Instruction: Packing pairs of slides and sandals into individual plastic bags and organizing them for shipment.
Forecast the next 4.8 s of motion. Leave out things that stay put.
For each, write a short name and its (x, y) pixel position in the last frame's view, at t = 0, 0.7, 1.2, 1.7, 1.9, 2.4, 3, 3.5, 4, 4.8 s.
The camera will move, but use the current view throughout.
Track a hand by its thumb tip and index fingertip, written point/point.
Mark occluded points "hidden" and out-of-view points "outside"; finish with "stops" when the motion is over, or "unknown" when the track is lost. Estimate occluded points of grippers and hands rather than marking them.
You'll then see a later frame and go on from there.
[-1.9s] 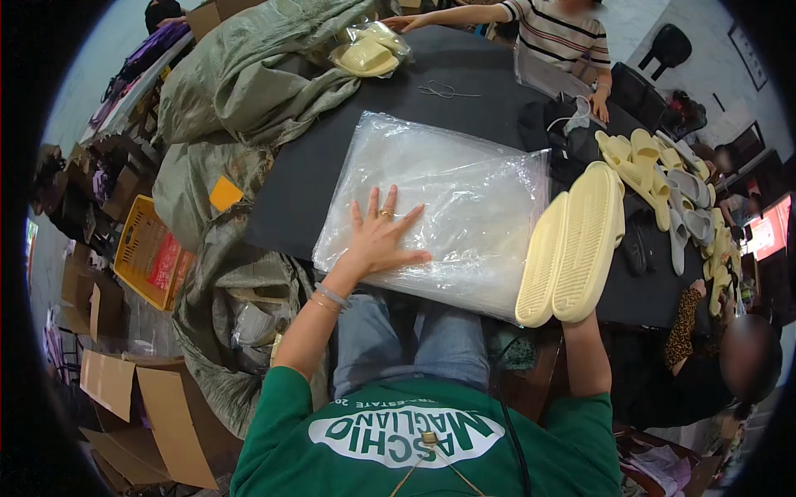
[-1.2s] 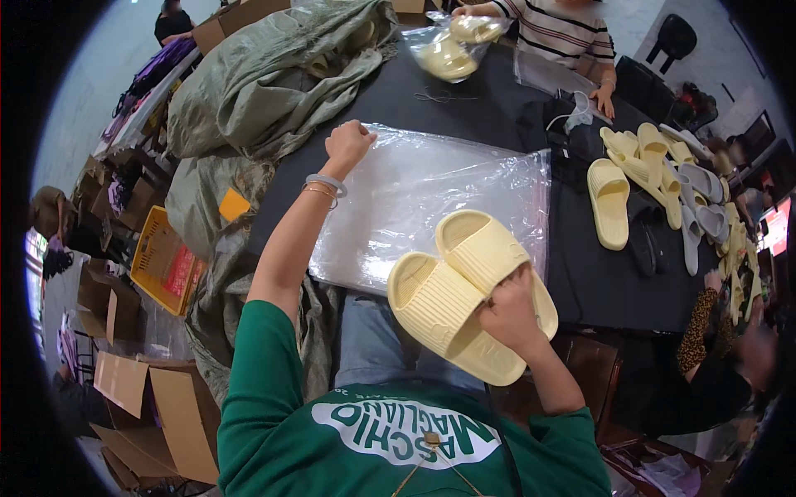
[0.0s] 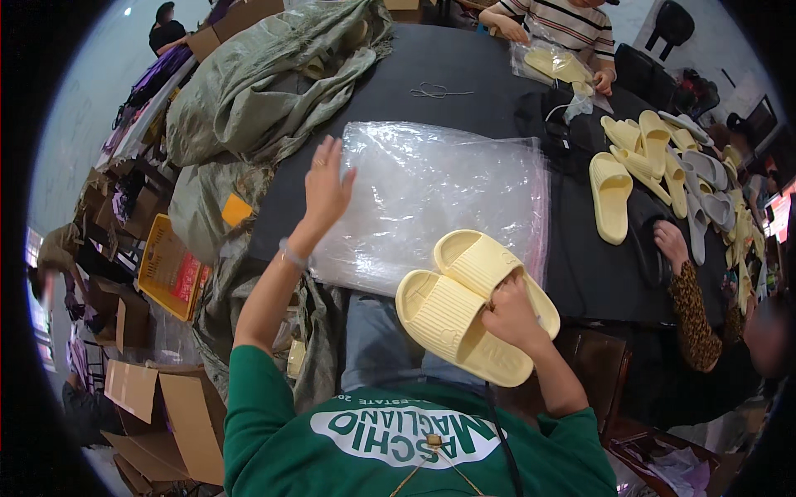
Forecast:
pair of yellow slides: (478, 306) (492, 219) (392, 206) (487, 171) (435, 163) (413, 200) (411, 198) (417, 198) (415, 199) (410, 199)
clear plastic bag: (433, 201) (422, 211) (450, 211) (427, 215) (431, 221) stops
left hand: (352, 172)/(336, 144) (375, 237)/(356, 200) (374, 242)/(362, 210) (381, 242)/(358, 201) (382, 243)/(358, 201) (342, 252)/(319, 224) (291, 372)/(287, 373) (313, 376)/(289, 394) (308, 370)/(295, 371) (303, 359)/(299, 361)
right hand: (481, 305)/(477, 288) (493, 201)/(503, 205) (392, 193)/(403, 186) (486, 151)/(496, 150) (441, 147)/(452, 144) (412, 191)/(423, 179) (429, 189)/(431, 180) stops

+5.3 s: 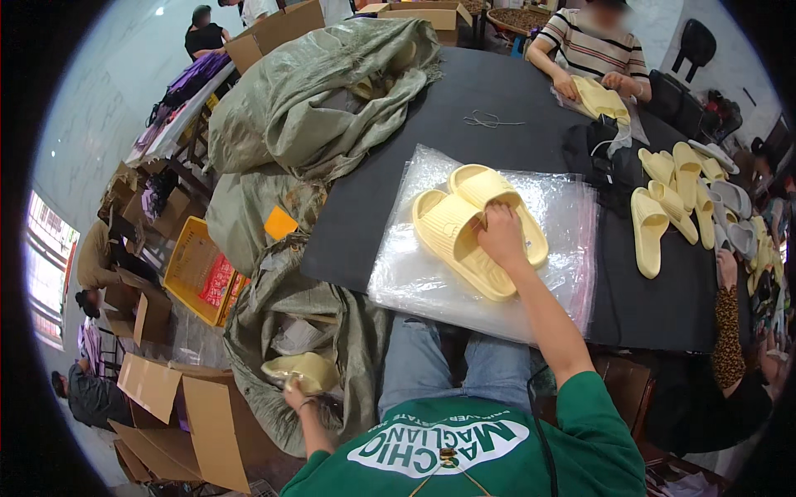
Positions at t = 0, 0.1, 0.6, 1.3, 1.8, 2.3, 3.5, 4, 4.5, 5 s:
pair of yellow slides: (480, 229) (487, 229) (535, 199) (671, 237) stops
pair of yellow slides: (302, 370) (283, 371) (253, 206) (488, 237) (494, 256) (495, 252) (465, 234) (566, 252) (687, 203) (480, 259)
clear plastic bag: (305, 372) (286, 371) (283, 194) (499, 236) (499, 243) (499, 229) (492, 239) (482, 239) (497, 233) (496, 240)
left hand: (296, 376)/(292, 373) (270, 385)/(267, 381) (204, 327)/(187, 304) (388, 236)/(386, 229) (394, 257)/(395, 242) (400, 263)/(404, 244) (403, 265)/(405, 245) (380, 270)/(384, 245) (444, 256)/(433, 227) (451, 284)/(438, 245)
right hand: (475, 221)/(486, 209) (476, 220)/(487, 208) (534, 192)/(536, 183) (609, 245)/(599, 242) (583, 263)/(572, 250) (593, 194)/(577, 200) (477, 231)/(473, 215) (574, 233)/(570, 227) (688, 195)/(681, 181) (473, 233)/(479, 230)

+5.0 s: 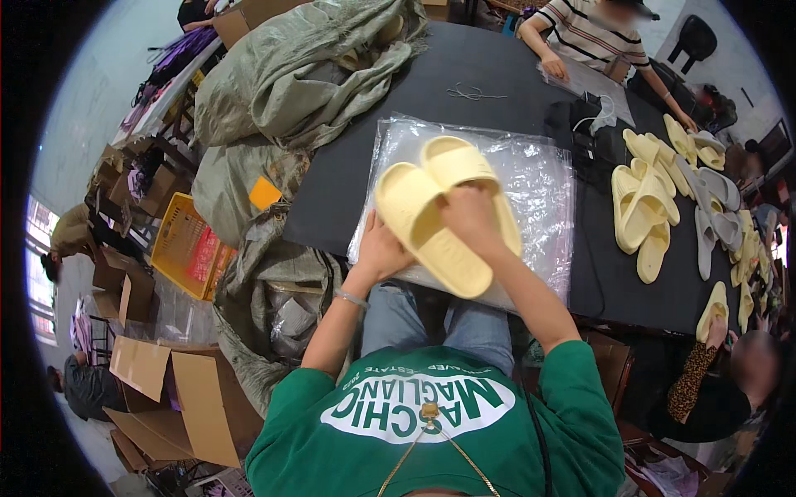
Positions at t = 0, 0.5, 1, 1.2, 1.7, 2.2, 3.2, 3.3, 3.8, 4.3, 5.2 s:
pair of yellow slides: (448, 211) (520, 211) (516, 213) (518, 212) (674, 167) (654, 164) stops
clear plastic bag: (470, 205) (461, 207) (458, 216) (461, 217) (467, 215) (473, 212) (461, 218) (463, 217) (461, 221) (457, 216) (457, 216)
left hand: (426, 247)/(414, 210) (434, 222)/(422, 186) (422, 155)/(404, 134) (422, 155)/(398, 137) unknown
right hand: (447, 197)/(454, 195) (522, 191)/(532, 199) (521, 190)/(531, 195) (523, 190)/(533, 195) (674, 155)/(682, 162) (569, 199)/(579, 198) (492, 146)/(500, 152) (492, 146)/(501, 156) (472, 142)/(472, 137) (462, 177)/(464, 177) (469, 177)/(471, 177)

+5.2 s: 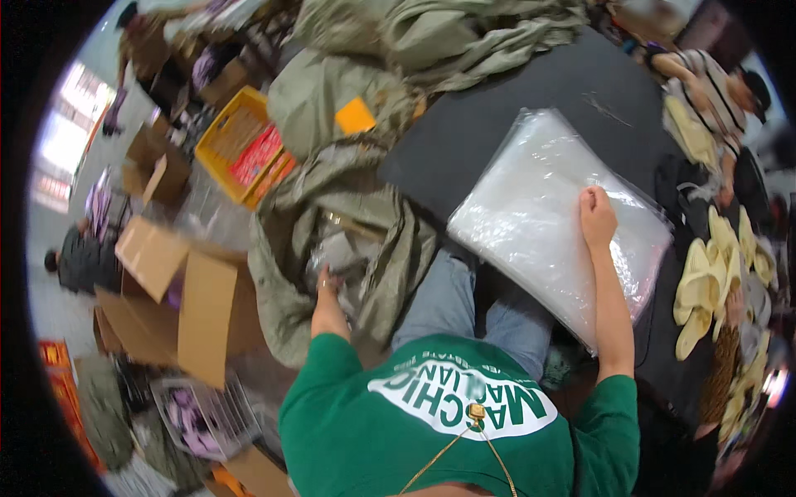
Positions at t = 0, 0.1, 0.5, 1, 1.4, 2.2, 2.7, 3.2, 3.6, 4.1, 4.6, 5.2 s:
pair of grey slides: (336, 257) (357, 255) (345, 256) (349, 240) (324, 240) (643, 207) (604, 228) (612, 242) (598, 231) (652, 240) (646, 283) (746, 290)
clear plastic bag: (336, 260) (357, 258) (344, 258) (348, 242) (317, 240) (647, 219) (628, 245) (618, 245) (608, 246) (623, 226) (609, 239) (608, 248)
left hand: (332, 259)/(340, 264) (340, 257)/(348, 264) (340, 244)/(353, 255) (340, 238)/(349, 252) (284, 241)/(285, 246) (500, 189)/(508, 170) (498, 177)/(467, 149) (471, 172)/(471, 169) (484, 175)/(480, 167) (474, 197)/(485, 157) (541, 245)/(537, 194) (548, 259)/(544, 198)
right hand: (590, 194)/(591, 195) (592, 197)/(593, 197) (591, 199)/(592, 201) (591, 199)/(592, 201) (588, 197)/(590, 199) (659, 237)/(651, 218) (659, 263)/(638, 255) (648, 257)/(640, 246) (580, 211)/(583, 199) (631, 233)/(634, 229) (634, 270)/(636, 259) (739, 281)/(746, 261)

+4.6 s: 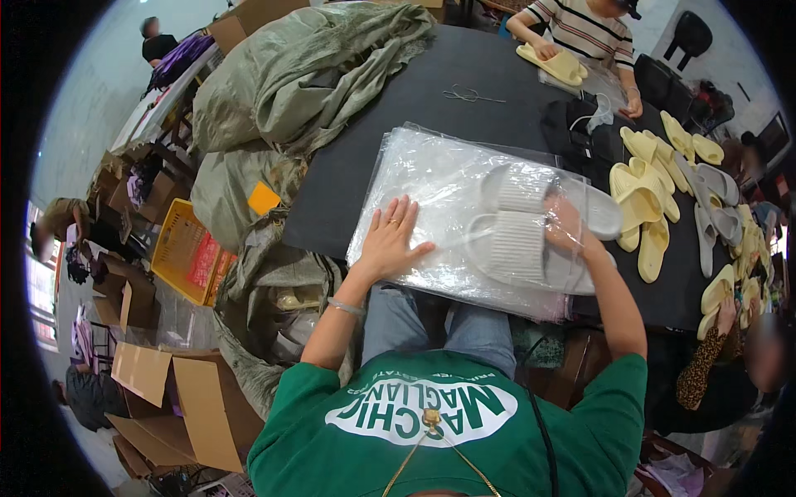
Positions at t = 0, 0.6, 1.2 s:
pair of grey slides: (541, 230) (642, 174) (491, 233)
right hand: (536, 223)/(536, 213) (639, 171)/(640, 147) (489, 214)/(501, 210)

